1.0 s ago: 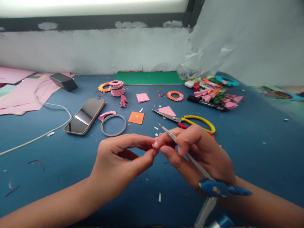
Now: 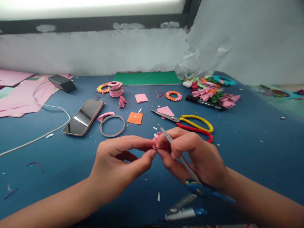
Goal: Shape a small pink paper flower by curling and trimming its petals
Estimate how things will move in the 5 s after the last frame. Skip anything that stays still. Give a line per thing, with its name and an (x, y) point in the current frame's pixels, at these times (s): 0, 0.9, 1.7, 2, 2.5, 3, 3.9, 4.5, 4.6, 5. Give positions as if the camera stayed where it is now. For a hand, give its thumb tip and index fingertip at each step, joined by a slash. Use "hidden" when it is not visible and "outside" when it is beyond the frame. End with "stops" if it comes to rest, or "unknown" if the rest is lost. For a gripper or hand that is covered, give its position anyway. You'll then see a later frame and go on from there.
small pink folded paper flower: (156, 139) (155, 142) (157, 142) (157, 142) (154, 137) (154, 138) (153, 155) (153, 159) (153, 158) (158, 152)
blue and silver drawing compass with pen: (199, 189) (208, 179) (196, 197) (203, 196) (220, 196) (210, 192) (202, 160) (199, 157) (198, 157) (200, 144)
left hand: (152, 152)/(157, 145) (152, 151)/(158, 146) (152, 153)/(160, 151) (151, 153)/(158, 150) (148, 146)/(153, 142) (149, 151)/(158, 146) (147, 147)/(155, 145) (149, 150)/(150, 155) (147, 149)/(151, 155) (147, 146)/(154, 145)
right hand: (163, 155)/(173, 163) (163, 152)/(176, 151) (163, 157)/(171, 168) (167, 150)/(179, 162) (169, 154)/(184, 162) (165, 152)/(178, 164) (155, 147)/(171, 140) (153, 153)/(169, 142) (153, 152)/(169, 142) (157, 145)/(172, 135)

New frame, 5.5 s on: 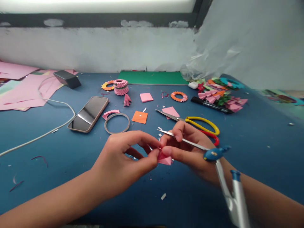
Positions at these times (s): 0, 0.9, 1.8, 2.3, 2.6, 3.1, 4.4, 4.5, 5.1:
small pink folded paper flower: (164, 157) (166, 152) (166, 154) (169, 157) (172, 160) (166, 154) (164, 142) stops
blue and silver drawing compass with pen: (213, 154) (215, 150) (217, 153) (219, 151) (218, 147) (217, 148) hidden (280, 201) (262, 201)
left hand: (158, 151)/(162, 149) (158, 147)/(162, 145) (154, 153)/(165, 150) (155, 158)/(161, 154) (156, 160)/(162, 157) (164, 151)/(165, 147) (159, 148)/(167, 143) (158, 150)/(167, 144) (160, 150)/(168, 147)
right hand: (164, 149)/(180, 141) (166, 146)/(182, 139) (166, 148)/(185, 140) (168, 148)/(183, 141) (170, 151)/(185, 142) (171, 142)/(187, 138) (213, 148)/(199, 152) (199, 159)/(197, 161) (192, 162)/(193, 166)

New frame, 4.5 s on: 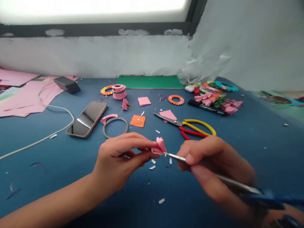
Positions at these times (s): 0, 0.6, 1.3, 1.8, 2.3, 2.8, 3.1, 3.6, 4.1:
blue and silver drawing compass with pen: (264, 200) (247, 201) (247, 204) (248, 206) stops
right hand: (193, 162)/(189, 164) (187, 165)/(185, 168) (185, 166)/(183, 171) (185, 166)/(186, 172) (184, 166)/(185, 172) (186, 166)/(185, 172) (187, 167)/(187, 171) (186, 166)/(184, 170) (188, 166)/(187, 171)

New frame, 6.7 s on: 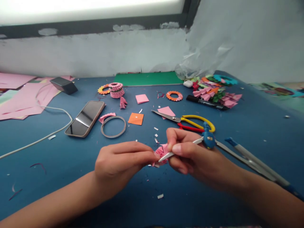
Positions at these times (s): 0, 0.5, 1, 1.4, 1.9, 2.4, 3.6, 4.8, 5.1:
small pink folded paper flower: (161, 153) (160, 151) (159, 149) (165, 156) (160, 145) (155, 142) stops
blue and silver drawing compass with pen: (209, 139) (213, 140) (242, 177) (255, 196) (255, 191) (219, 182) (219, 167) (220, 129) (202, 146)
left hand: (151, 154)/(159, 162) (151, 154)/(157, 159) (150, 154)/(160, 154) (156, 158)/(165, 162) (156, 157)/(163, 149) (158, 151)/(154, 150) (153, 145)/(155, 144) (152, 149)/(150, 155) (153, 148)/(151, 152)
right hand: (169, 146)/(175, 153) (171, 147)/(177, 151) (177, 162)/(181, 165) (180, 169)/(185, 177) (180, 161)/(183, 167) (171, 153)/(171, 155) (169, 147)/(170, 149) (188, 111)/(180, 129) (156, 149)/(173, 143)

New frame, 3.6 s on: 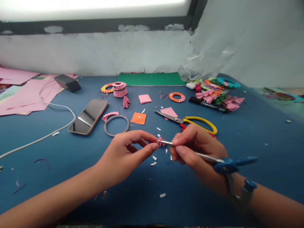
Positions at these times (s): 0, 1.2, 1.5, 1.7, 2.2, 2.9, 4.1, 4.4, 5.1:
small pink folded paper flower: (161, 142) (161, 142) (161, 142) (161, 142) (161, 142) (161, 142) (161, 142) (156, 149) (164, 154)
blue and silver drawing compass with pen: (225, 167) (227, 131) (209, 147) (208, 146) (209, 149) (203, 150) (187, 137) (188, 136) (216, 141)
left hand: (158, 145)/(160, 143) (157, 148)/(155, 154) (158, 147)/(156, 151) (158, 148)/(157, 152) (159, 149)/(157, 153) (155, 160)/(154, 164) (156, 141)/(154, 138) (163, 148)/(160, 146) (172, 162)/(167, 151)
right hand: (174, 147)/(176, 148) (194, 112)/(186, 130) (162, 148)/(179, 142) (163, 147)/(180, 143) (162, 151)/(179, 144) (161, 154)/(177, 148) (161, 134)/(167, 134) (162, 129)/(167, 135) (186, 130)/(182, 139)

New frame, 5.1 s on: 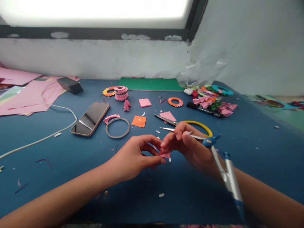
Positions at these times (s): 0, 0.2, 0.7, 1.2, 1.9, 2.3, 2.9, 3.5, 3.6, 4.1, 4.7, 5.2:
small pink folded paper flower: (165, 153) (168, 155) (171, 159) (169, 154) (171, 153) (170, 148) (170, 147) (171, 147) (172, 148) (169, 151) (168, 150) (172, 152)
blue and silver drawing compass with pen: (209, 142) (212, 136) (212, 138) (227, 163) (232, 169) (217, 176) (211, 175) (212, 177) (211, 177) (201, 181) (194, 183) (209, 179)
left hand: (171, 162)/(166, 152) (174, 165)/(167, 152) (175, 170)/(165, 154) (173, 166)/(163, 151) (171, 160)/(164, 152) (172, 158)/(163, 151) (173, 162)/(164, 152) (171, 159)/(164, 153) (172, 159)/(166, 152) (166, 157)/(165, 153) (162, 149)/(161, 149) (162, 152)/(162, 152)
right hand: (184, 132)/(180, 140) (191, 125)/(186, 138) (189, 130)/(186, 141) (176, 150)/(189, 150) (179, 150)/(190, 153) (171, 154)/(182, 151) (169, 152)/(183, 151) (171, 153)/(185, 151) (172, 152)/(184, 151) (170, 154)/(180, 157) (166, 160)/(174, 164) (168, 159)/(188, 160)

